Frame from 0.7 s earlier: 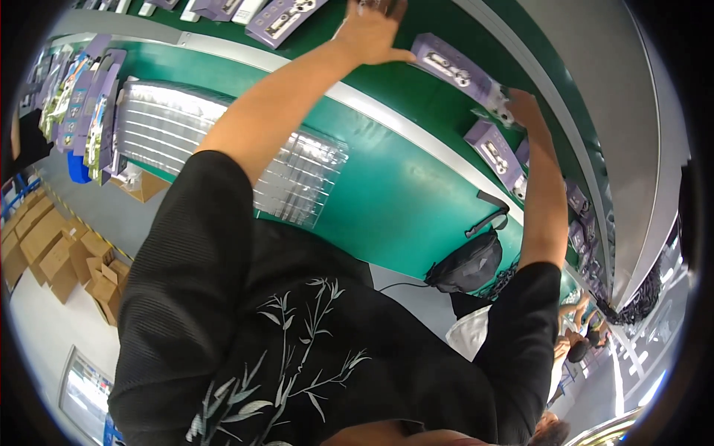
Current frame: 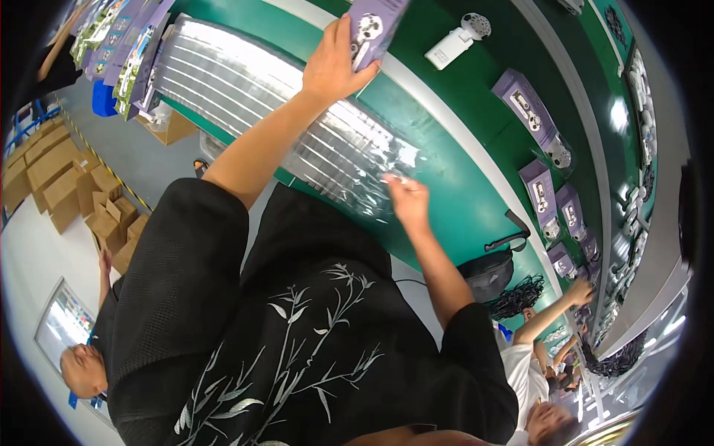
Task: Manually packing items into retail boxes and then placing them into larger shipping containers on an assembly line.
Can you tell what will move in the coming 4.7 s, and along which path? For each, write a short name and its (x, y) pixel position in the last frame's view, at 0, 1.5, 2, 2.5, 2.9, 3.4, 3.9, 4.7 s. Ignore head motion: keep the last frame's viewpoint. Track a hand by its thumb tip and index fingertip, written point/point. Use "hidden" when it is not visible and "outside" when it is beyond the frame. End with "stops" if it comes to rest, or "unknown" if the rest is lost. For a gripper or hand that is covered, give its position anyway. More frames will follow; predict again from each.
purple retail box: (375, 28) (501, 131) stops
clear plastic tray: (388, 173) hidden (525, 171) (525, 171) (525, 171) hidden hidden hidden
purple retail box: hidden hidden (343, 4) outside (418, 29) (451, 58) (505, 86) (505, 86)
white handheld fan: hidden (408, 15) (408, 15) (434, 39) (504, 47) (508, 79) (548, 128) (548, 128)
clear plastic tray: hidden (385, 169) (434, 143) (446, 46) (507, 50) (511, 82) (548, 128) (548, 128)
purple retail box: hidden hidden hidden outside outside outside outside (376, 23)
white handheld fan: hidden hidden hidden hidden (414, 9) (414, 9) (414, 9) (435, 38)
clear plastic tray: hidden hidden hidden hidden hidden hidden (351, 159) (445, 48)
left hand: (375, 64)/(343, 16) outside (335, 34)/(307, 6) (332, 33)/(322, 13) (379, 33)/(387, 15) (433, 59)/(428, 39) outside (355, 54)/(331, 18)
right hand: (392, 173)/(393, 195) (506, 173)/(506, 169) (451, 121)/(447, 141) (458, 51)/(450, 31) (512, 71)/(523, 51) (510, 98)/(511, 76) (496, 119)/(494, 118) (442, 45)/(447, 35)

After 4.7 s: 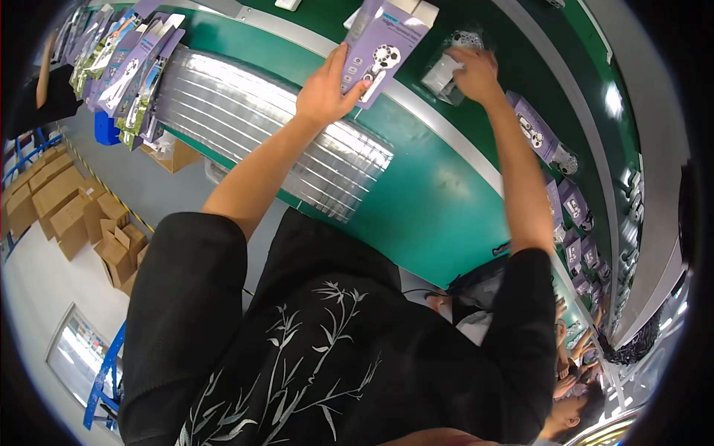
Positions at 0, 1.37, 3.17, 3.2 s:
purple retail box: (385, 47) (548, 153) hidden hidden
white handheld fan: (451, 65) (579, 179) hidden hidden
clear plastic tray: (455, 69) (579, 179) hidden hidden
purple retail box with photo side: hidden (397, 0) (409, 82) (418, 78)
white handheld fan: hidden (419, 35) (489, 110) (508, 116)
clear plastic tray: hidden (360, 180) (485, 111) (505, 116)
left hand: (369, 82)/(342, 44) (352, 143)/(346, 120) (393, 83)/(396, 54) (399, 76)/(401, 51)
right hand: (451, 65)/(455, 54) (394, 187)/(387, 188) (505, 130)/(510, 111) (514, 138)/(521, 122)

